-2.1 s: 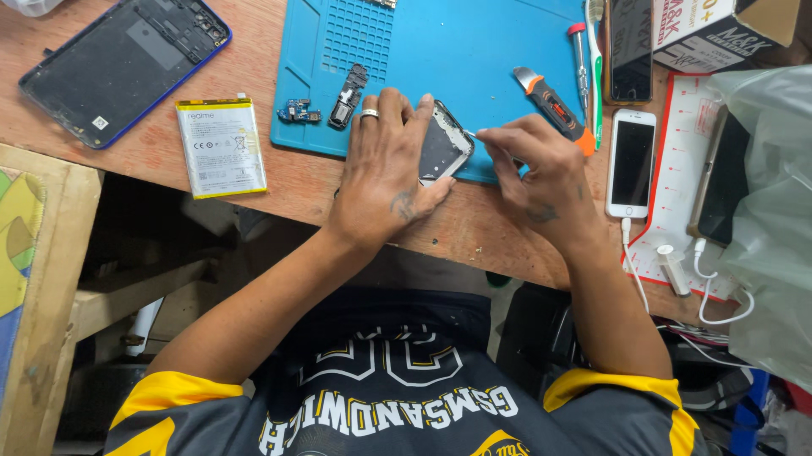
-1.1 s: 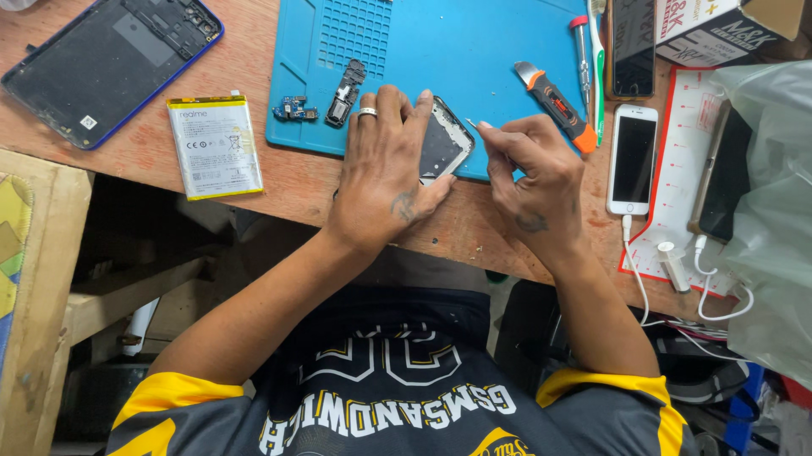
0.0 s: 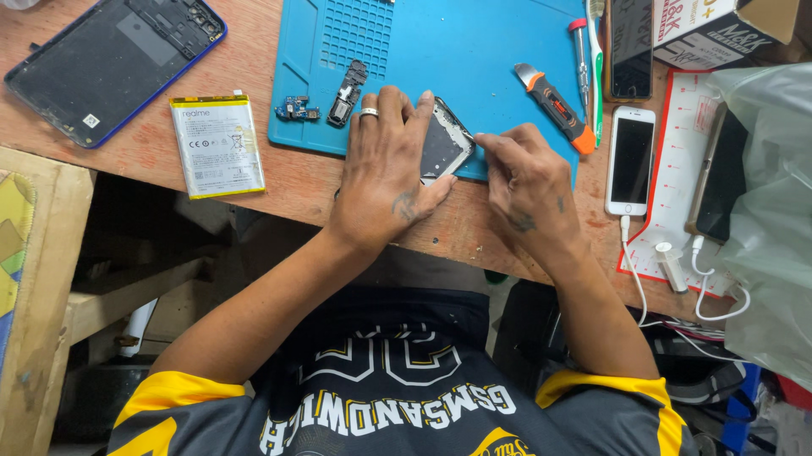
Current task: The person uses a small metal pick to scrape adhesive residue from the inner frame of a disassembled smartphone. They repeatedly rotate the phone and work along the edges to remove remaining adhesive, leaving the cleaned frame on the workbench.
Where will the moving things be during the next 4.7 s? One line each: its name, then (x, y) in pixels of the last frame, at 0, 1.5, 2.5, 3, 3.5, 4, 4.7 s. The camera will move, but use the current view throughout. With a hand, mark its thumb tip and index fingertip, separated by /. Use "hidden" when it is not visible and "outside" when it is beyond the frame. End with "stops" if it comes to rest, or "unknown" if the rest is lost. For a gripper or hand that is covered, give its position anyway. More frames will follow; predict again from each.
small metal pick: (473, 138) (470, 135) (506, 172) (526, 192) (491, 161) (483, 160) (484, 161)
left hand: (452, 182)/(424, 94) (449, 183)/(422, 96) (447, 185)/(424, 95) (449, 187)/(425, 94) (450, 183)/(451, 96) stops
right hand: (489, 156)/(478, 137) (498, 154)/(479, 132) (509, 190)/(499, 186) (520, 214)/(521, 186) (512, 170)/(501, 160) (510, 173)/(490, 157) (508, 159)/(494, 156)

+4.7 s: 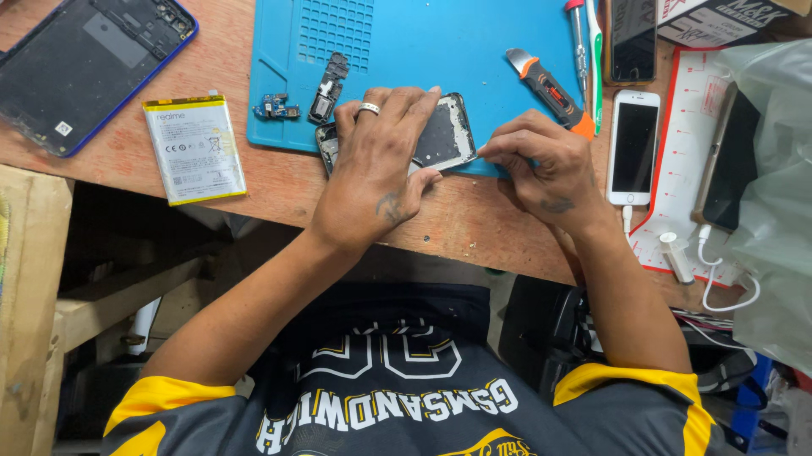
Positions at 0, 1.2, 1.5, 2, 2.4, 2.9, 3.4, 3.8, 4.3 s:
small metal pick: (477, 155) (473, 154) (483, 150) (477, 154) (471, 156) (481, 147) (494, 137) (496, 139) (488, 152)
left hand: (440, 180)/(434, 93) (441, 178)/(437, 92) (445, 180)/(442, 97) (459, 182)/(458, 129) (455, 174)/(454, 126) (459, 179)/(460, 139) (470, 167)/(465, 161) (461, 162)/(457, 158) (454, 147)/(457, 142)
right hand: (502, 152)/(487, 150) (504, 168)/(481, 154) (499, 149)/(492, 144) (502, 153)/(488, 149) (501, 164)/(478, 153) (496, 149)/(490, 143) (504, 141)/(503, 133) (508, 143)/(507, 134) (498, 155)/(497, 146)

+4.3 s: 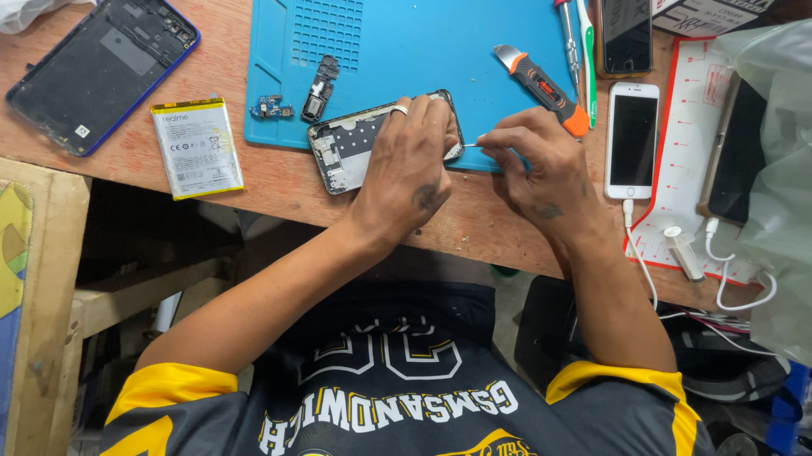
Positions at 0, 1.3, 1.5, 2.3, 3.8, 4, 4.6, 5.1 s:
smartphone inner frame: (386, 142) (396, 166) (396, 166) (395, 166) (395, 167) (395, 167) (385, 164) (385, 164)
small metal pick: (475, 146) (461, 155) (459, 153) (468, 141) (457, 138) (460, 142) stops
left hand: (440, 141)/(443, 136) (446, 179)/(407, 98) (445, 180)/(408, 97) (445, 178)/(407, 97) (447, 178)/(405, 98) (446, 182)/(409, 98) (435, 195)/(420, 101) (436, 195)/(420, 102)
right hand: (486, 148)/(483, 139) (472, 184)/(465, 157) (466, 175)/(462, 154) (480, 160)/(472, 135) (475, 161)/(462, 134) (483, 168)/(466, 142) (493, 159)/(458, 145) (493, 166)/(467, 144)

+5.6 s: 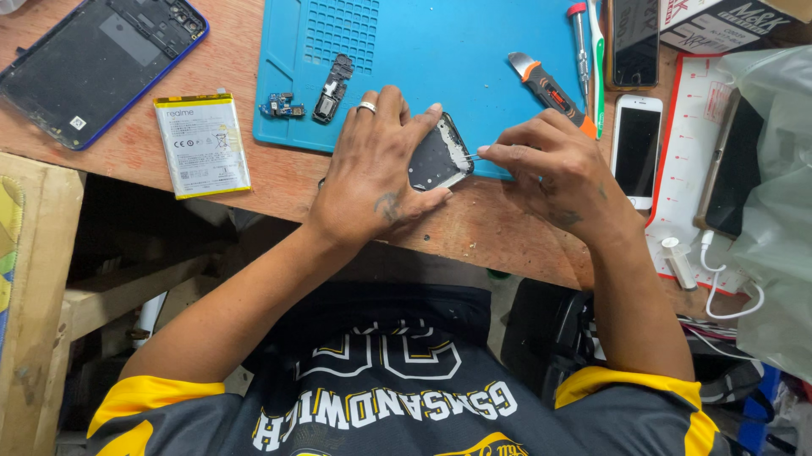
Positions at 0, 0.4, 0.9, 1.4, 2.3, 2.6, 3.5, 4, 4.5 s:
right hand: (508, 170)/(484, 150) (500, 166)/(472, 152) (504, 171)/(471, 149) (503, 165)/(481, 153) (493, 177)/(481, 164) (494, 169)/(474, 155) (488, 184)/(482, 159) (473, 188)/(468, 163) (473, 176)/(461, 156)

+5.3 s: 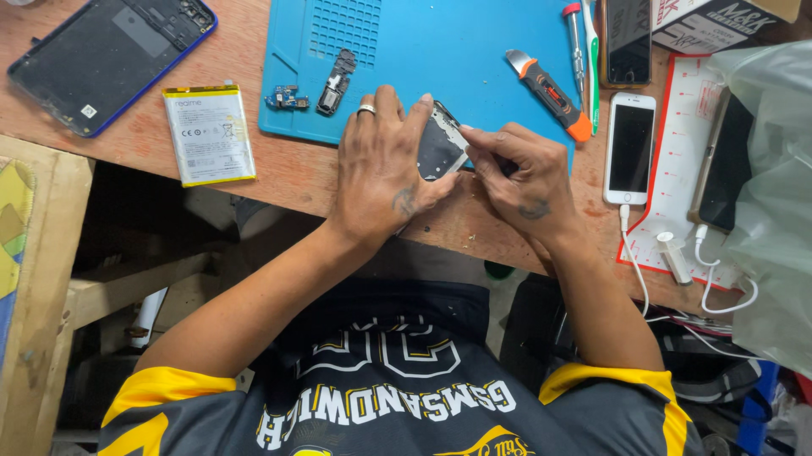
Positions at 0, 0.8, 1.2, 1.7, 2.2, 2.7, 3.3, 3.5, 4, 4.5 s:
small metal pick: (459, 129) (452, 145) (450, 139) (459, 140) (448, 146) (446, 140) (452, 132) (469, 127) (452, 144) (445, 140)
right hand: (469, 150)/(464, 124) (461, 175)/(450, 145) (462, 164)/(453, 135) (468, 168)/(460, 137) (459, 175)/(446, 148) (459, 170)/(449, 144) (461, 156)/(455, 131) (477, 157)/(472, 131) (462, 175)/(454, 146) (462, 163)/(448, 140)

